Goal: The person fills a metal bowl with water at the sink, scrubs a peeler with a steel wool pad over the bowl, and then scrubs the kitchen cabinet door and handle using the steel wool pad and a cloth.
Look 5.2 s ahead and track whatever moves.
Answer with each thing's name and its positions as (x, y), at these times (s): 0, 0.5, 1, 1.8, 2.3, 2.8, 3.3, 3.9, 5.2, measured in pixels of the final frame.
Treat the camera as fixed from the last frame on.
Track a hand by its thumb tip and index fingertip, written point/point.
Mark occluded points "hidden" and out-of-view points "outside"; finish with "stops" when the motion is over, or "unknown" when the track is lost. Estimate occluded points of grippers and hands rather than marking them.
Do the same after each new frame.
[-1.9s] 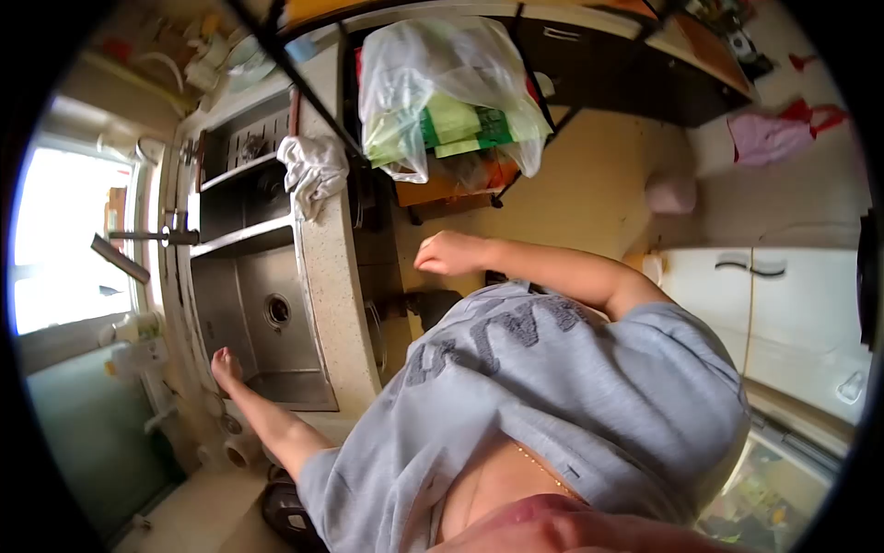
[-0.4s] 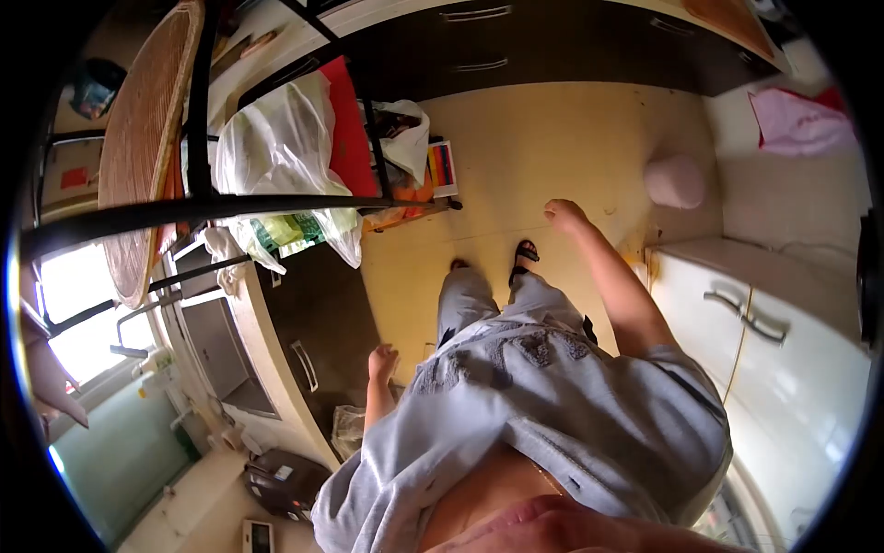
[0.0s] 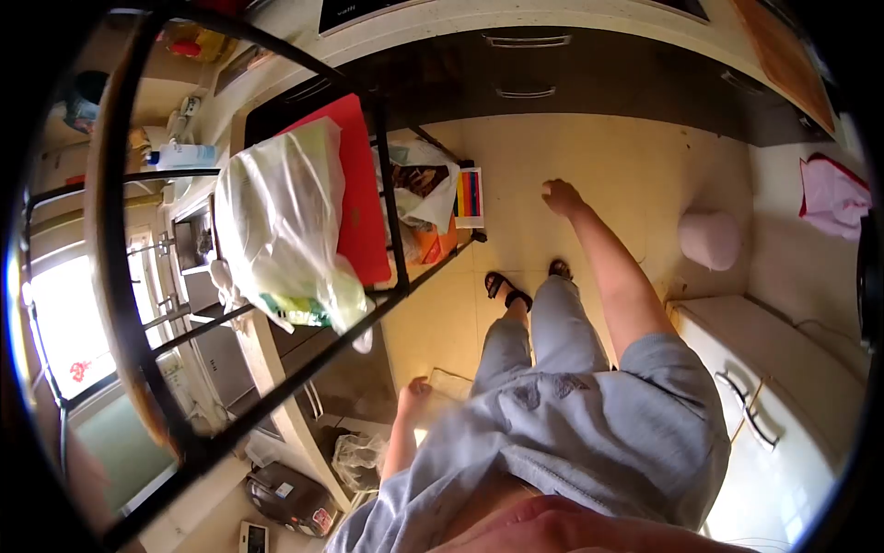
black metal rolling rack: (283, 221) (283, 221) (339, 258) (350, 310) (367, 339) (374, 348) (382, 347) stops
dark pull-out cabinet drawer: (525, 91) (525, 91) (525, 91) (525, 91) (525, 91) (525, 91) (446, 72) (452, 78) (458, 108)
small whitish cloth: (425, 386) (438, 280) (440, 293) hidden hidden hidden (544, 351) (531, 286) (515, 260)
left hand: (428, 388)/(424, 379) (443, 276)/(427, 262) (426, 281)/(433, 279) (382, 368)/(388, 367) (373, 386)/(379, 384) (493, 405)/(499, 407) (535, 342)/(541, 344) (522, 278)/(525, 278) (508, 251)/(510, 252)
right hand: (545, 194)/(546, 184) (424, 131)/(414, 116) (419, 149)/(423, 146) (466, 289)/(460, 284) (475, 314)/(457, 313) (501, 84)/(494, 72) (491, 85)/(488, 70) (497, 106)/(493, 92) (562, 111)/(560, 113)

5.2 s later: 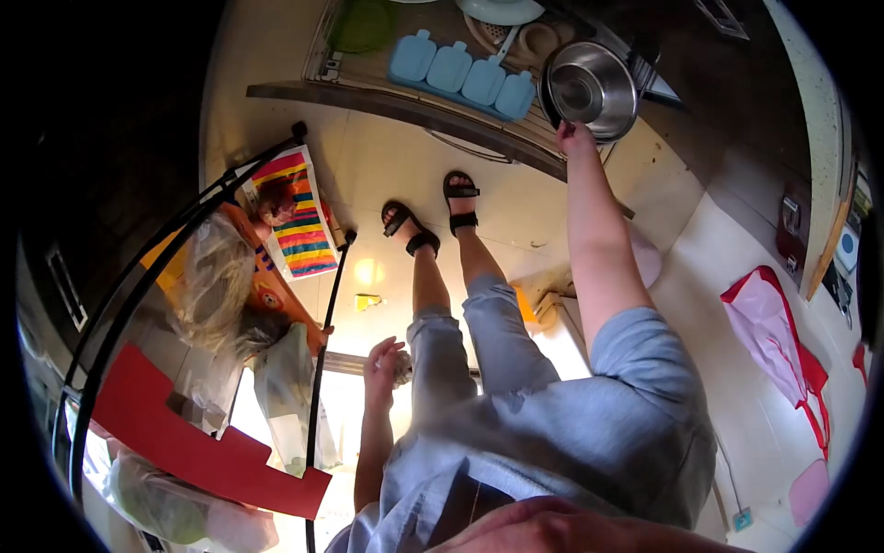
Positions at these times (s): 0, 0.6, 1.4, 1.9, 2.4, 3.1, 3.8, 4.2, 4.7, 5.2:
black metal rolling rack: (214, 387) (214, 387) (214, 387) (214, 387) (214, 387) (214, 387) (214, 387) (186, 437) (187, 426) (162, 480)
dark pull-out cabinet drawer: (463, 118) (463, 118) (463, 118) (451, 71) outside (531, 4) (531, 4) (531, 4) (531, 4) hidden
stainless steel bowl: (591, 91) (546, 148) (355, 273) (386, 282) (391, 272) (404, 292) (386, 345) (176, 425) hidden hidden
small whitish cloth: (399, 366) (417, 349) (357, 260) (372, 261) (376, 248) (387, 269) (387, 336) (215, 435) hidden hidden
left hand: (394, 350)/(396, 340) (421, 342)/(420, 312) (369, 333)/(367, 328) (385, 342)/(386, 335) (388, 331)/(393, 328) (395, 353)/(404, 348) (318, 506)/(306, 498) (275, 542)/(268, 535) (255, 511)/(265, 504) (277, 496)/(294, 500)
right hand: (577, 119)/(573, 118) (573, 217)/(568, 223) (456, 160)/(443, 159) (472, 103)/(459, 91) (508, 13)/(500, 6) (442, 137)/(438, 120) (488, 350)/(493, 344) (362, 484)/(369, 466) unknown

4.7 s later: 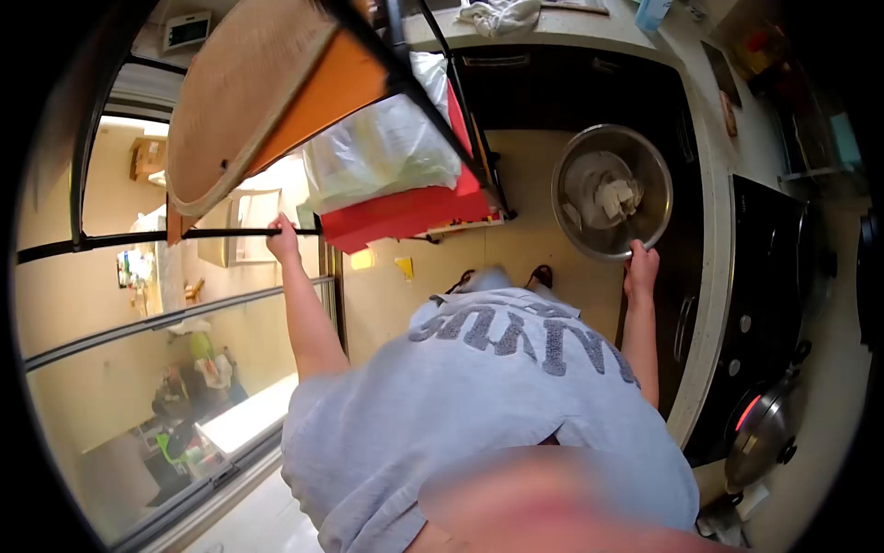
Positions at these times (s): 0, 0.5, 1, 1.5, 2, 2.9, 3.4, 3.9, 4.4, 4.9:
black metal rolling rack: (352, 152) (348, 128) outside stops
stainless steel bowl: (612, 192) (590, 73) outside outside outside outside outside outside outside outside
small whitish cloth: (617, 199) (593, 79) outside outside outside outside outside outside outside outside
left hand: (278, 214)/(282, 224) (310, 240)/(293, 253) (472, 259)/(468, 267) outside outside outside outside outside outside outside
right hand: (634, 240)/(633, 242) (627, 120)/(627, 125) (597, 21)/(597, 28) outside outside outside outside outside outside outside

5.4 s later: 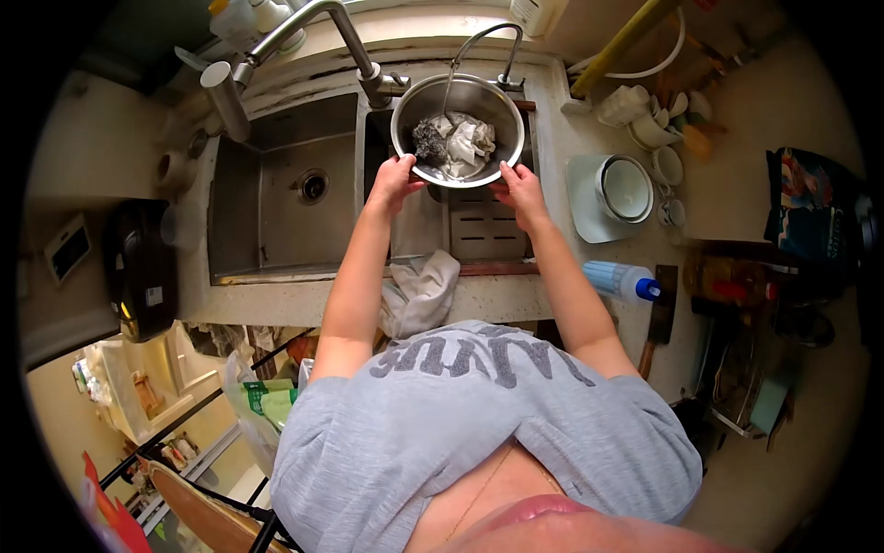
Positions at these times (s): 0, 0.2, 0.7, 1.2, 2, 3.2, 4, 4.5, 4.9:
stainless steel bowl: (457, 130) (453, 130) (451, 130) (445, 131) (422, 149) (304, 185) (288, 182) stops
small whitish cloth: (470, 141) (466, 141) (463, 141) (460, 143) (432, 151) (317, 184) (301, 180) stops
steel wool pad: (430, 141) (428, 139) (425, 142) (421, 146) (397, 165) (294, 212) (281, 210) stops
left hand: (413, 157)/(419, 160) (412, 159)/(418, 163) (412, 159)/(418, 164) (413, 164)/(416, 167) (392, 189)/(397, 186) (298, 233)/(304, 234) (286, 224)/(292, 224) stops
right hand: (499, 165)/(500, 169) (492, 158)/(496, 158) (488, 160)/(489, 162) (487, 155)/(493, 151) (487, 95)/(481, 85) (387, 82)/(390, 73) (377, 84)/(395, 86) (391, 94)/(395, 101) (400, 94)/(400, 95)

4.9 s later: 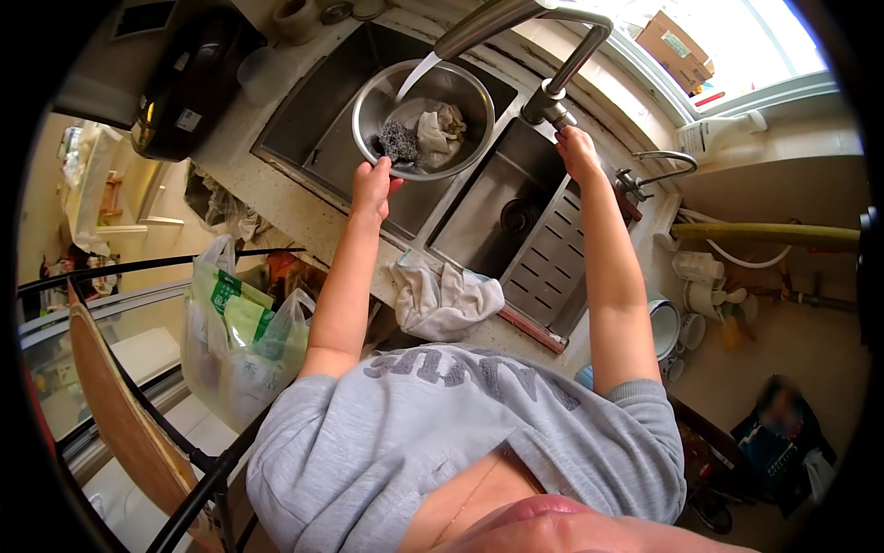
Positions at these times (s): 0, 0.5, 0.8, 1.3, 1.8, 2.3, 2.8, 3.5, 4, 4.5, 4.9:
stainless steel bowl: (423, 119) (415, 120) (425, 127) (425, 125) (433, 123) (439, 125) (439, 132) stops
steel wool pad: (398, 141) (392, 142) (397, 147) (397, 146) (403, 140) (409, 146) (417, 156) stops
left hand: (387, 157)/(391, 162) (382, 157)/(385, 163) (389, 163)/(391, 168) (389, 160)/(392, 165) (393, 157)/(397, 160) (410, 166)/(411, 167) (428, 179)/(426, 182) (433, 181)/(435, 184) stops
right hand: (561, 129)/(558, 129) (563, 126)/(555, 127) (563, 127)/(556, 129) (564, 127)/(556, 129) (532, 130)/(524, 138) (479, 163)/(481, 149) (540, 156)/(539, 154) (560, 135)/(566, 125) stops

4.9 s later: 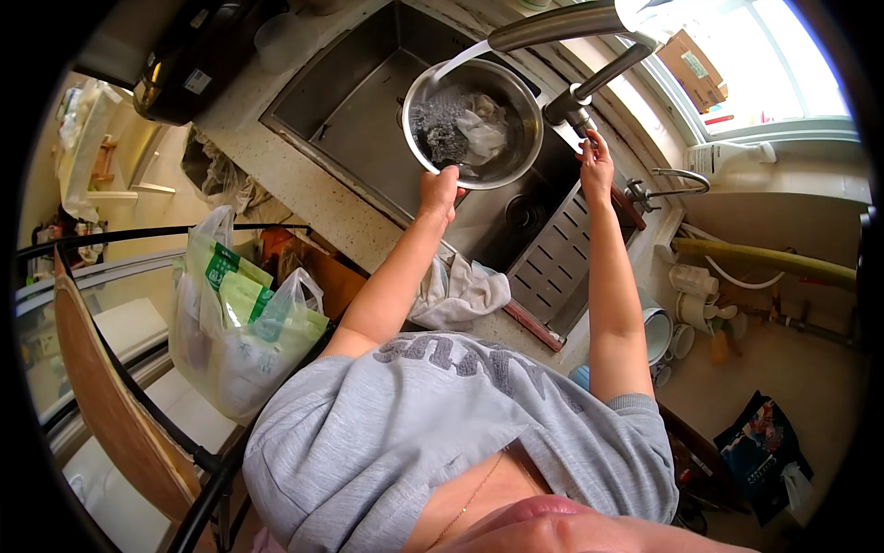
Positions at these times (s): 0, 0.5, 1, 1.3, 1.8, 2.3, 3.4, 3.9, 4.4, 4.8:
stainless steel bowl: (472, 123) (471, 123) (471, 123) (471, 124) (482, 126) (505, 163) (511, 412) (471, 487) (425, 520) (377, 544)
small whitish cloth: (482, 129) (480, 128) (479, 129) (482, 129) (491, 133) (512, 170) (518, 416) (477, 491) (426, 524) (375, 546)
steel wool pad: (443, 142) (443, 141) (443, 141) (444, 143) (454, 142) (477, 158) (490, 409) (457, 484) (417, 515) (373, 541)
left hand: (457, 170)/(459, 167) (458, 170)/(456, 171) (457, 171)/(455, 174) (457, 170)/(456, 172) (461, 170)/(461, 172) (468, 201)/(467, 205) (466, 417)/(468, 409) (434, 484)/(436, 474) (400, 514)/(408, 505) (362, 533)/(368, 528)
right hand: (584, 141)/(587, 132) (585, 142)/(587, 132) (585, 141)/(588, 132) (607, 122)/(600, 126) (595, 116)/(601, 126) (527, 214)/(527, 204) (493, 451)/(488, 447) (450, 511)/(446, 506) (396, 527)/(400, 523) (349, 546)/(355, 544)

